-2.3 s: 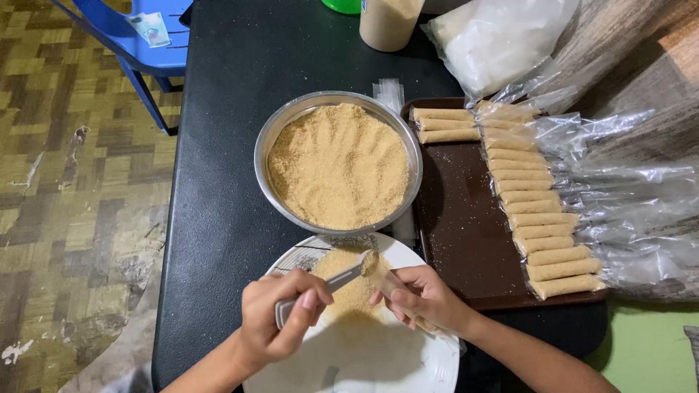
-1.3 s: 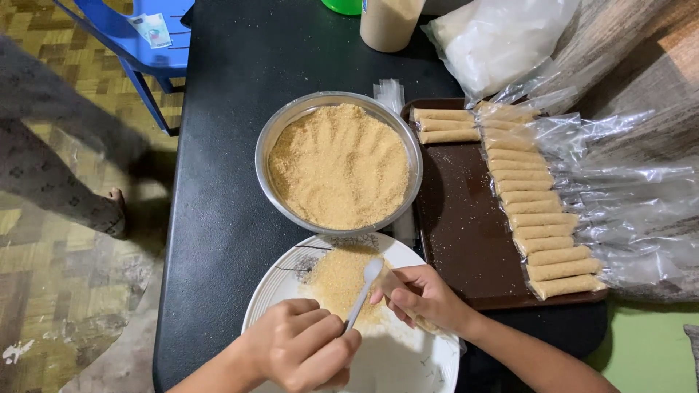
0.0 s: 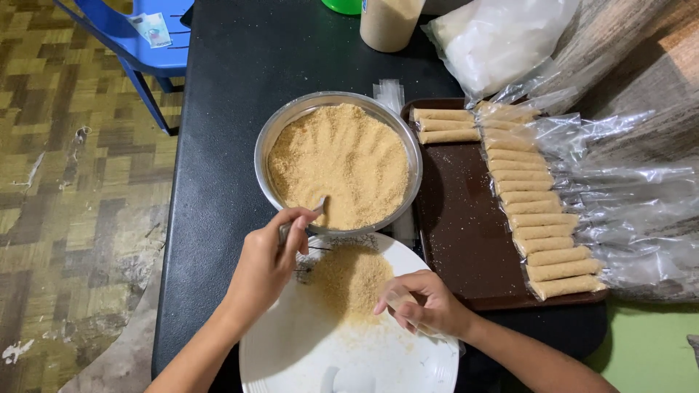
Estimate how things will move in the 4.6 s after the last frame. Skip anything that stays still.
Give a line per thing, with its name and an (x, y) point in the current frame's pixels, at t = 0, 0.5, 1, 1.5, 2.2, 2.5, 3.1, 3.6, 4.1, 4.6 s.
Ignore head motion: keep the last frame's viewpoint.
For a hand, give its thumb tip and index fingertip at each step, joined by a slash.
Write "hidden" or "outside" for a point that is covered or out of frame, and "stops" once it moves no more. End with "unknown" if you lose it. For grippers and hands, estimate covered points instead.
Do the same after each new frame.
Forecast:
gray measuring spoon: (309, 216) (301, 217) (303, 226) (324, 253) (330, 267) (332, 272) (337, 281) (343, 290) (358, 295) (339, 286)
clear plastic sleeve with tan powder: (418, 322) (421, 320) (421, 319) (422, 319) (421, 318) (421, 318) (419, 316) (419, 315) (420, 317) (414, 299)
left hand: (305, 225)/(316, 219) (283, 206)/(302, 215) (275, 212)/(286, 230) (298, 245)/(312, 263) (306, 268)/(319, 284) (308, 277)/(322, 290) (317, 299)/(331, 303) (323, 312)/(335, 314) (342, 349)/(344, 327) (317, 315)/(331, 312)
right hand: (402, 309)/(380, 313) (398, 298)/(378, 305) (396, 296)/(377, 301) (392, 292)/(375, 298) (390, 291)/(376, 298) (391, 291)/(376, 298) (392, 293)/(376, 298) (394, 289)/(377, 296) (392, 289)/(374, 295) (403, 305)/(387, 304)

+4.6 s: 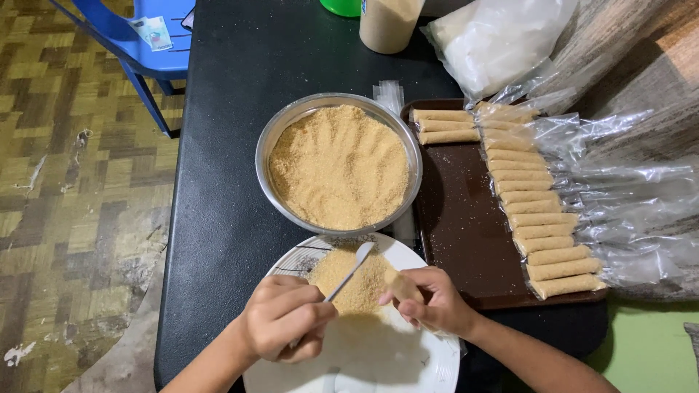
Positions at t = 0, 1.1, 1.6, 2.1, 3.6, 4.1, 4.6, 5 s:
gray measuring spoon: (337, 288) (309, 222) (301, 213) (301, 214) (340, 284) (342, 293) (357, 301) (349, 298)
left hand: (316, 317)/(330, 314) (299, 219)/(316, 225) (283, 211)/(298, 220) (281, 213)/(295, 223) (320, 305)/(335, 306) (321, 318)/(337, 315) (340, 352)/(346, 329) (327, 345)/(338, 324)
right hand: (402, 307)/(387, 306) (399, 321)/(389, 319) (395, 304)/(388, 308) (395, 296)/(384, 304) (382, 303)/(377, 300) (382, 303)/(379, 300) (383, 301)/(375, 297) (383, 309)/(382, 307)

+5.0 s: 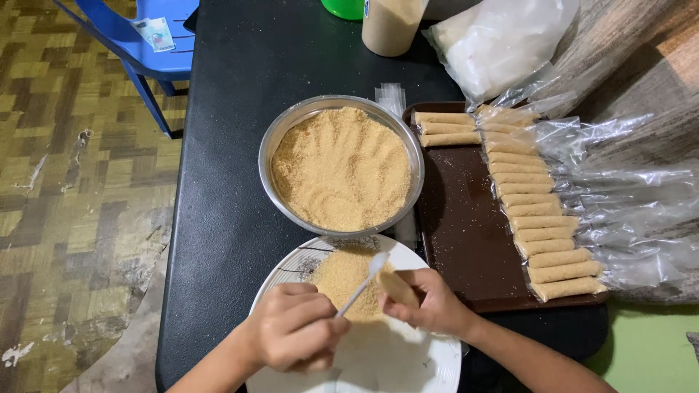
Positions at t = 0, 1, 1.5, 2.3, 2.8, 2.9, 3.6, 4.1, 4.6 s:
gray measuring spoon: (352, 299) (312, 263) (313, 262) (328, 281) (346, 354) (347, 355) (327, 321) (297, 224) (310, 224)
clear plastic sleeve with tan powder: (406, 296) (434, 319) (431, 329) (472, 357) (407, 381) (412, 383) (538, 283) (454, 268) (447, 274)
left hand: (331, 346)/(341, 325) (293, 282)/(310, 284) (294, 278)/(311, 281) (315, 289)/(332, 295) (377, 363)/(382, 342) (376, 363)/(372, 340) (341, 322)/(353, 317) (284, 233)/(302, 220) (303, 229)/(317, 218)
right hand: (384, 310)/(383, 309) (426, 291)/(410, 308) (415, 311)/(392, 324) (495, 339)/(442, 365) (457, 331)/(422, 378) (479, 343)/outside (589, 255)/(553, 250) (381, 328)/(358, 287) (383, 309)/(362, 301)

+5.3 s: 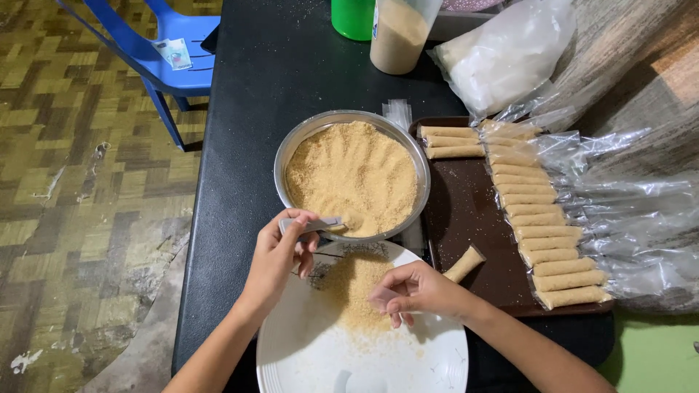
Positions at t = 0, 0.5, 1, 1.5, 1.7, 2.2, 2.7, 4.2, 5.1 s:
gray measuring spoon: (315, 225) (319, 248) (332, 282) (339, 295) (340, 299) (346, 304) (344, 305) (362, 312) (360, 313)
left hand: (303, 216)/(318, 223) (294, 245)/(306, 261) (316, 288)/(326, 303) (332, 315)/(341, 318) (332, 319)/(342, 320) (337, 328)/(341, 326) (340, 330)/(340, 327) (363, 354)/(355, 346) (363, 353)/(353, 347)
right hand: (388, 312)/(374, 303) (392, 296)/(374, 288) (395, 292)/(372, 288) (395, 291)/(377, 288) (393, 291)/(378, 287) (392, 289)/(378, 286) (392, 291)/(378, 287) (382, 284)/(387, 293) (388, 289)/(384, 291)

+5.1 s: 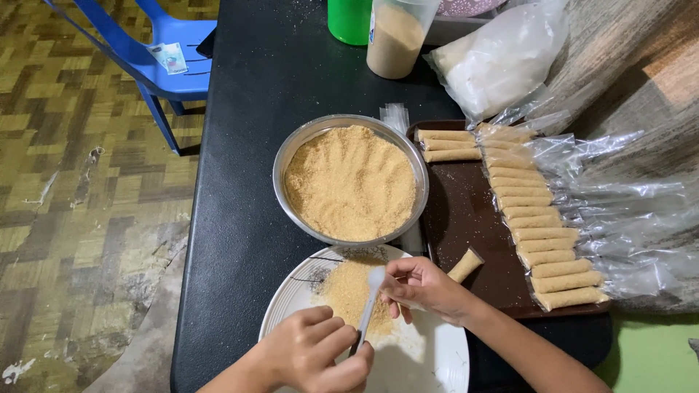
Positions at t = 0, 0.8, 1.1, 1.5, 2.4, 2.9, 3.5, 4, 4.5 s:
gray measuring spoon: (365, 317) (326, 272) (328, 270) (327, 256) stops
clear plastic sleeve with tan powder: (455, 276) (507, 238) (529, 221) (536, 222) (486, 187) (464, 162) (474, 168) stops
left hand: (369, 356)/(358, 350) (311, 292)/(319, 297) (317, 286)/(324, 293) (317, 267)/(326, 277) (322, 258)/(329, 266) stops
right hand: (391, 292)/(387, 294) (566, 197)/(542, 205) (641, 161)/(595, 165) (607, 176)/(571, 179) (509, 193)/(503, 184) (474, 167)/(478, 156) (436, 316)/(442, 314) (424, 251)/(417, 242) (420, 235)/(426, 236)

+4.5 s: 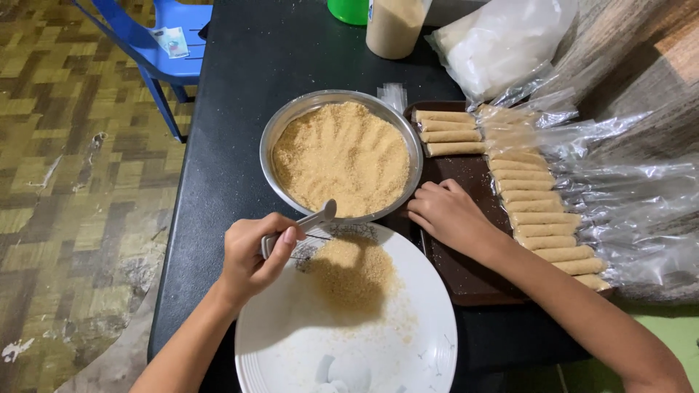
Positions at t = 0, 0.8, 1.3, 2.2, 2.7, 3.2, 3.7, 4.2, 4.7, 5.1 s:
gray measuring spoon: (303, 225) (304, 225) (305, 240) (351, 277) (351, 287) (354, 288) (352, 293) (354, 296) (358, 310) (361, 322)
empty clear plastic sleeve: hidden (414, 210) (507, 288) (459, 301) (471, 313) (469, 312) (466, 312) (454, 321) (463, 316) (462, 322)
left hand: (290, 230)/(302, 241) (291, 231)/(302, 242) (276, 236)/(299, 252) (372, 222)/(377, 252) (377, 251)/(384, 267) (381, 259)/(371, 273) (378, 263)/(359, 282) (375, 259)/(376, 275) (389, 275)/(393, 288) (390, 294)/(403, 291)
right hand: (410, 217)/(417, 219) (436, 235)/(430, 215) (605, 280)/(623, 257) (394, 274)/(384, 247) (404, 269)/(413, 291) (404, 271)/(400, 266) (406, 281)/(403, 278) (400, 287)/(372, 263) (408, 276)/(378, 280) (400, 284)/(378, 285)

